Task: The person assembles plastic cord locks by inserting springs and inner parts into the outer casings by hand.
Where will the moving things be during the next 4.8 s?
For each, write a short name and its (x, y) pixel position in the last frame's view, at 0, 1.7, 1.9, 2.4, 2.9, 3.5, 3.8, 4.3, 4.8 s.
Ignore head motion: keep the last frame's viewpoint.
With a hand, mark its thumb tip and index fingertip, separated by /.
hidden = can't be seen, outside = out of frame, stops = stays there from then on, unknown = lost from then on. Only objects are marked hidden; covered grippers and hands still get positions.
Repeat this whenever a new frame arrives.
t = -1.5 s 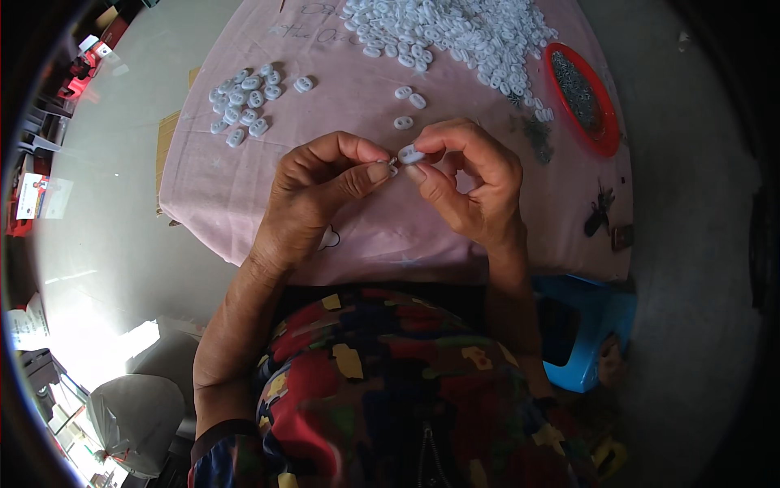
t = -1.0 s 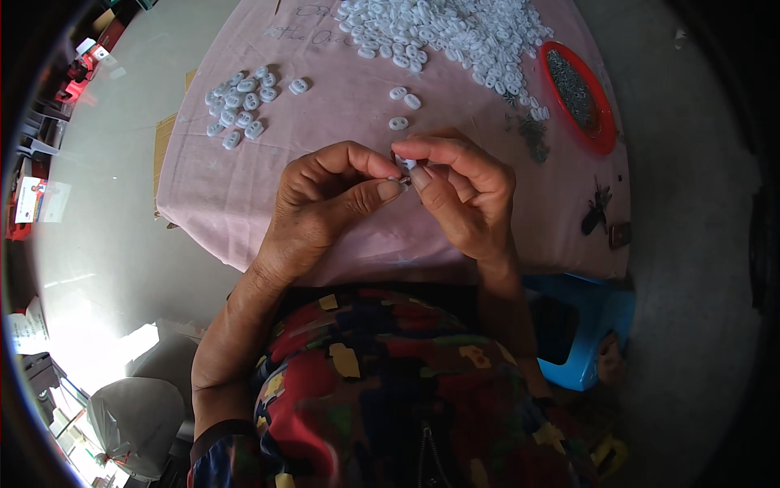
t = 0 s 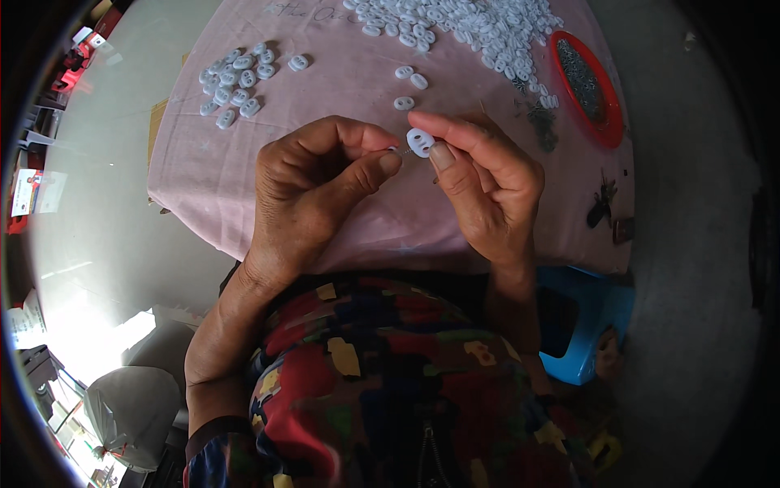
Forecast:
white oval cord lock casing: (420, 142) (427, 130) (426, 128) (425, 123) (428, 124) (431, 125) (430, 120) (415, 132) (411, 132)
left hand: (391, 163)/(390, 142) (377, 147)/(385, 138) (376, 149)/(386, 140) (385, 162)/(397, 145) (385, 151)/(392, 142) (376, 143)/(380, 135) (380, 150)/(384, 141) stops
right hand: (440, 149)/(420, 120) (446, 130)/(438, 110) (424, 152)/(419, 128) (424, 149)/(423, 142) (435, 135)/(426, 124) (425, 137)/(429, 122) (431, 137)/(423, 98) (424, 149)/(424, 108) (422, 147)/(416, 112)

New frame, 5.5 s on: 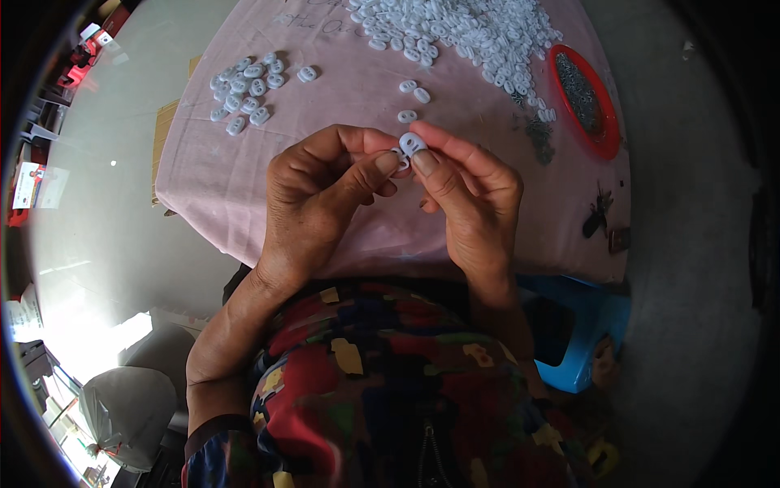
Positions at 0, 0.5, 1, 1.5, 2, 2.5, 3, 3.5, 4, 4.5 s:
white oval cord lock casing: (412, 144) (416, 145) (420, 139) (415, 144) (423, 138) (434, 131) (439, 143) stops
white two-hole cord lock insert: (401, 160) (400, 159) (405, 163) (401, 150) (397, 140) (394, 131) (248, 171) (271, 192) (370, 202) (413, 196)
small metal spring: hidden hidden hidden hidden hidden hidden hidden hidden (406, 183) (429, 195)
left hand: (390, 161)/(394, 146) (385, 155)/(391, 147) (391, 151)/(405, 148) (400, 156)/(405, 156) (401, 151)/(408, 156) (380, 117)/(395, 114) (230, 156)/(257, 146) (257, 193)/(275, 162) (359, 210)/(360, 186) (402, 202)/(403, 179)
right hand: (420, 162)/(416, 126) (427, 162)/(422, 126) (426, 157)/(428, 123) (422, 161)/(425, 130) (429, 156)/(431, 122) (437, 140)/(442, 115) (325, 287)/(310, 287) (312, 275)/(310, 276) (412, 188)/(406, 166) (450, 185)/(444, 172)

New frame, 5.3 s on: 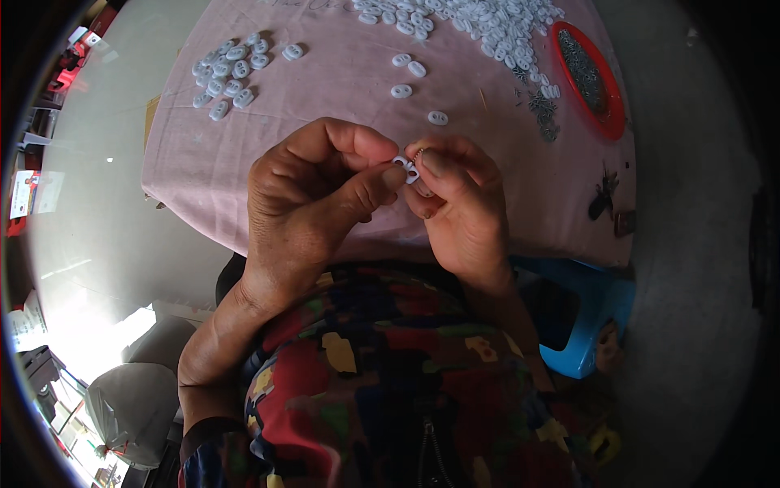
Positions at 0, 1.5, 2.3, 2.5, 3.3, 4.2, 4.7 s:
white two-hole cord lock insert: (406, 170) (382, 190) (385, 197) (384, 196) (385, 190) stops
small metal spring: (414, 159) hidden (392, 195) (390, 193) (397, 188) stops
left hand: (394, 174)/(387, 154) (366, 188)/(374, 175) (369, 198)/(373, 181) (369, 195)/(374, 175) (373, 189)/(368, 174) (368, 179)/(367, 161) (365, 182)/(377, 161)
right hand: (432, 158)/(414, 148) (407, 197)/(406, 186) (407, 198)/(401, 187) (407, 191)/(405, 183) (414, 191)/(411, 178) (405, 184)/(409, 176) (415, 185)/(418, 176)

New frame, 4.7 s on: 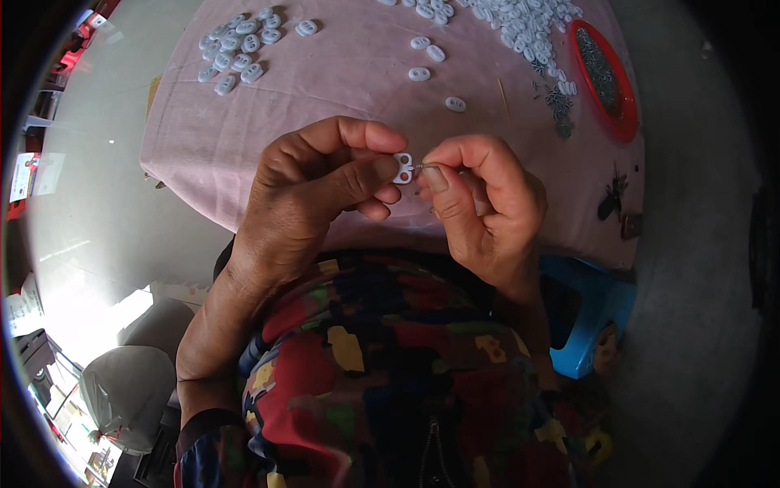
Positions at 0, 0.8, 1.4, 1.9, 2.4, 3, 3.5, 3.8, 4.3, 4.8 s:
white two-hole cord lock insert: (403, 168) (403, 174) (406, 168) (405, 169) (394, 149) (402, 151) (407, 157) (405, 150) stops
small metal spring: (418, 167) (409, 172) (416, 168) (412, 169) (410, 148) (417, 145) (420, 151) (414, 138) hidden hidden
left hand: (382, 164)/(395, 142) (392, 175)/(396, 154) (392, 168)/(393, 146) (392, 170)/(389, 148) (383, 152)/(380, 129) (385, 158)/(391, 139) (387, 162)/(394, 145) (388, 148)/(397, 142) stops
right hand: (434, 170)/(438, 161) (420, 174)/(423, 164) (432, 171)/(436, 165) (426, 170)/(428, 166) (433, 168)/(434, 156) (416, 173)/(425, 167) (424, 172)/(428, 167) (431, 154)/(429, 125) (423, 150)/(420, 139) (423, 144)/(422, 138)

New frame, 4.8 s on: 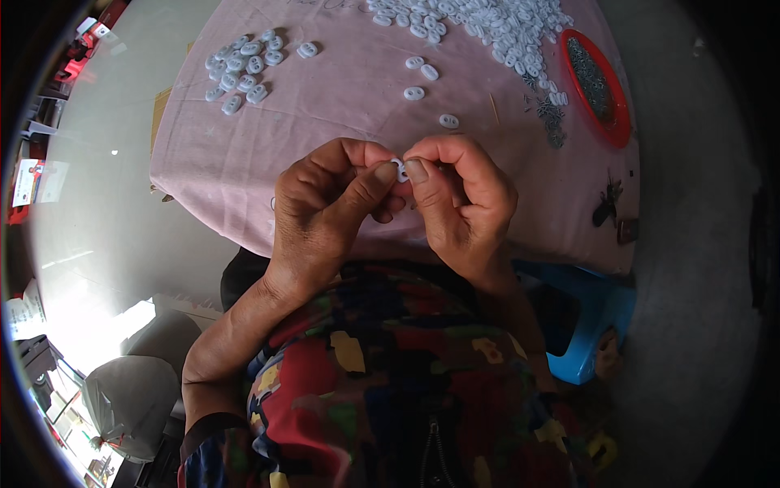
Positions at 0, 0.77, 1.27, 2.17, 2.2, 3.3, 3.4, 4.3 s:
white oval cord lock casing: (448, 121) (447, 123) (446, 132) (416, 147) (415, 147) (404, 156) (404, 156) (405, 148)
left hand: (386, 168)/(391, 163) (372, 159)/(381, 153) (378, 163)/(387, 156) (380, 164)/(382, 157) (379, 164)/(382, 157) (381, 163)/(387, 158) (381, 163)/(387, 159) (371, 150)/(386, 157)
right hand: (416, 163)/(416, 157) (461, 132)/(460, 110) (446, 148)/(442, 117) (431, 160)/(425, 137) (430, 162)/(425, 137) (419, 172)/(413, 148) (418, 174)/(413, 147) (409, 178)/(413, 139)

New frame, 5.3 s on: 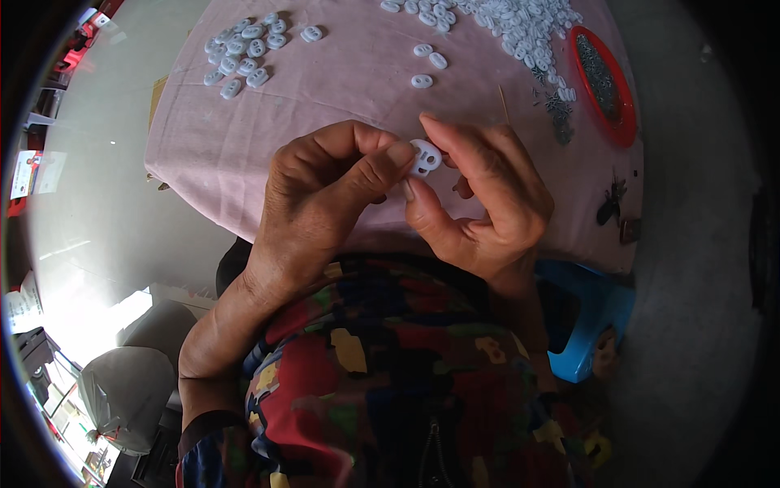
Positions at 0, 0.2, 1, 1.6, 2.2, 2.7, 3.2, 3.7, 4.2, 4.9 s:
white oval cord lock casing: (427, 154) (429, 156) (437, 161) (436, 175) (435, 178) (428, 191) (422, 193) (413, 195) (406, 207) (415, 208)
white two-hole cord lock insert: (419, 168) (420, 169) (422, 169) (420, 180) (425, 186) (418, 196) (412, 200) hidden hidden hidden
left hand: (401, 156)/(405, 163) (398, 153)/(410, 162) (414, 147)/(420, 159) (416, 160)/(416, 172) (415, 173)/(419, 180) (408, 184)/(410, 189) (402, 186)/(400, 193) (400, 191)/(390, 197) (398, 195)/(390, 204) (405, 192)/(404, 202)
right hand: (423, 175)/(429, 126) (423, 174)/(427, 121) (425, 178)/(432, 123) (425, 187)/(429, 142) (426, 193)/(425, 140) (418, 203)/(415, 159) (411, 204)/(415, 161) (402, 219)/(425, 184) (396, 224)/(430, 201) (412, 218)/(445, 203)

